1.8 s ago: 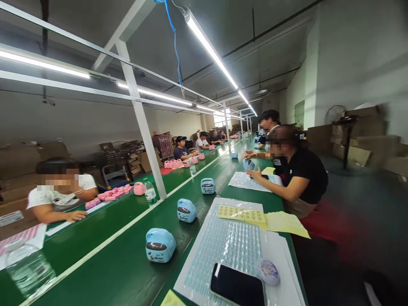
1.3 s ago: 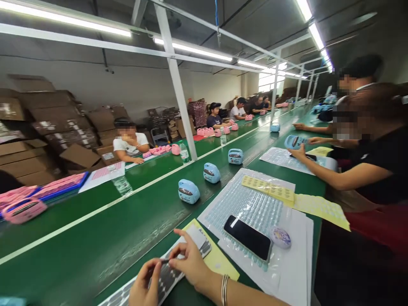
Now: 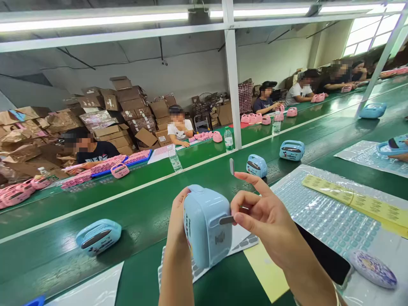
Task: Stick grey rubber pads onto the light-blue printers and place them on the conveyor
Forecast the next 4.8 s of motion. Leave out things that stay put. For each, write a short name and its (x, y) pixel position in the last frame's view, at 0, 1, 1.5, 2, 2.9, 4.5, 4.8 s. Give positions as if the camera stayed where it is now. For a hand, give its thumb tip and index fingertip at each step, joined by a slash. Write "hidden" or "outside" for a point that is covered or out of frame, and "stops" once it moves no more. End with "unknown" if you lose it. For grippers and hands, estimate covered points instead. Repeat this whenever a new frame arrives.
light-blue printer: (207, 225) (209, 235) (219, 242) (209, 224) (203, 219) (209, 215) (177, 186)
grey rubber pad: (226, 220) (232, 236) (234, 238) (218, 212) (216, 209) (205, 198) hidden
grey rubber pad: (231, 166) (249, 168) (254, 153) (244, 207) (222, 245) (214, 243) hidden
left hand: (198, 189)/(198, 200) (195, 192)/(195, 201) (204, 192)/(207, 204) (200, 186)/(197, 200) (190, 190)/(191, 195) (195, 186)/(202, 191) (177, 178)/(174, 180)
right hand: (231, 215)/(235, 179) (236, 223)/(250, 180) (240, 229)/(253, 164) (245, 201)/(249, 212) (234, 232)/(236, 252) (212, 240)/(220, 181) (243, 201)/(238, 192)

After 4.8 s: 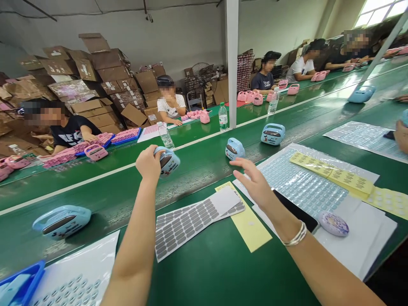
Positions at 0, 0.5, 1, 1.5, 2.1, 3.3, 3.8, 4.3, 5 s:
light-blue printer: (167, 162) (193, 163) (213, 155) (213, 165) (156, 180) (132, 187) stops
light-blue printer: (235, 149) (235, 149) (235, 149) (235, 149) (235, 149) (235, 149) (235, 149) (235, 149) (216, 159)
grey rubber pad: hidden hidden hidden hidden hidden hidden (206, 195) (250, 136) (297, 116)
left hand: (166, 153)/(163, 155) (189, 150)/(186, 151) (212, 153)/(209, 152) (211, 158)/(206, 156) (156, 170)/(155, 166) (210, 219)/(206, 212) (212, 225)/(208, 219) (206, 203)/(206, 200) (215, 156)/(217, 153)
right hand: (232, 172)/(228, 164) (226, 208)/(223, 202) (224, 209)/(221, 201) (223, 211)/(221, 202) (214, 207)/(215, 206) (208, 196)/(211, 198) (210, 208)/(210, 199) (252, 145)/(256, 139) (296, 129)/(291, 135)

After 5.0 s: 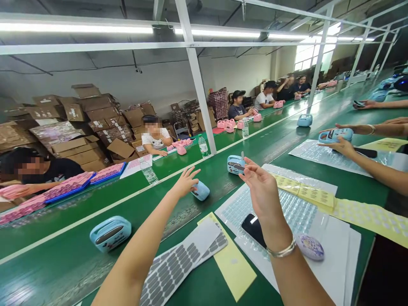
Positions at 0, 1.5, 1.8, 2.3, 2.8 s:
light-blue printer: (200, 190) (190, 225) (191, 227) (191, 230) (167, 235)
grey rubber pad: hidden (191, 219) (191, 221) (190, 227) (154, 225)
grey rubber pad: (243, 156) (189, 191) (189, 192) (196, 185) (184, 239)
left hand: (196, 189)/(197, 186) (157, 199)/(171, 202) (155, 199)/(172, 202) (153, 201)/(173, 203) (139, 203)/(155, 219)
right hand: (243, 168)/(244, 171) (195, 211)/(199, 218) (195, 215)/(198, 219) (192, 219)/(203, 202) (196, 229)/(195, 191)

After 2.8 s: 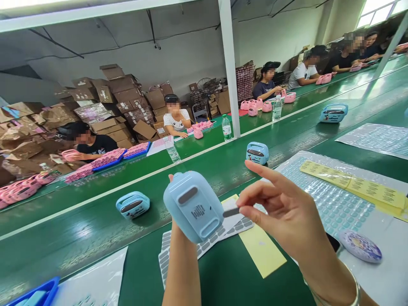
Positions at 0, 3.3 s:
grey rubber pad: (187, 196) (209, 201)
grey rubber pad: (231, 212) (223, 220)
left hand: (173, 174)/(188, 190) (138, 186)/(156, 207)
right hand: (240, 205)/(247, 163) (249, 183)/(228, 166)

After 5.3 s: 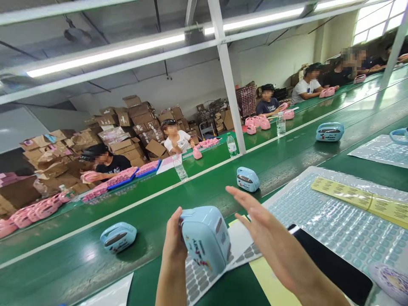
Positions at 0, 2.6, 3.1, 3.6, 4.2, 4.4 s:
light-blue printer: (205, 238) (172, 211) stops
partly used sheet of grey pads: (214, 272) hidden hidden (224, 289) outside (221, 305)
left hand: (184, 204)/(189, 218) (213, 261)/(216, 247) (215, 268)/(217, 243) (215, 255)/(219, 257) (223, 250)/(214, 253) (221, 250)/(220, 249)

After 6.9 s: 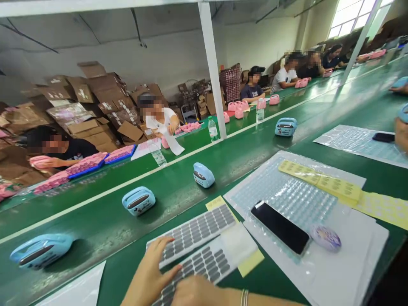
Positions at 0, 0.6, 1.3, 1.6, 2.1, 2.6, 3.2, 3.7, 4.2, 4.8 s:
light-blue printer: (138, 201) (138, 201) (138, 201) (138, 201) (138, 201) (138, 201) (138, 201) (121, 212) (96, 227) hidden
partly used sheet of grey pads: (203, 266) (196, 274) (177, 272) (189, 240) (188, 246) (188, 246) (188, 246) (188, 246) (188, 246) hidden
grey rubber pad: hidden hidden hidden hidden hidden (214, 222) (207, 208) (207, 208) hidden hidden
left hand: (175, 265)/(173, 243) (163, 301)/(159, 293) (137, 250)/(131, 248) (158, 258)/(151, 250) (205, 246)/(207, 228) (204, 247)/(207, 228) (206, 248)/(208, 230) (124, 200)/(120, 197) (88, 220)/(79, 225) unknown
right hand: outside (238, 238)/(239, 232) (220, 253)/(219, 249) (222, 213)/(222, 207) (214, 222)/(217, 225) (214, 221)/(216, 221) (216, 226)/(210, 219) (214, 227)/(210, 220) (209, 226)/(209, 221) (210, 204)/(213, 207)

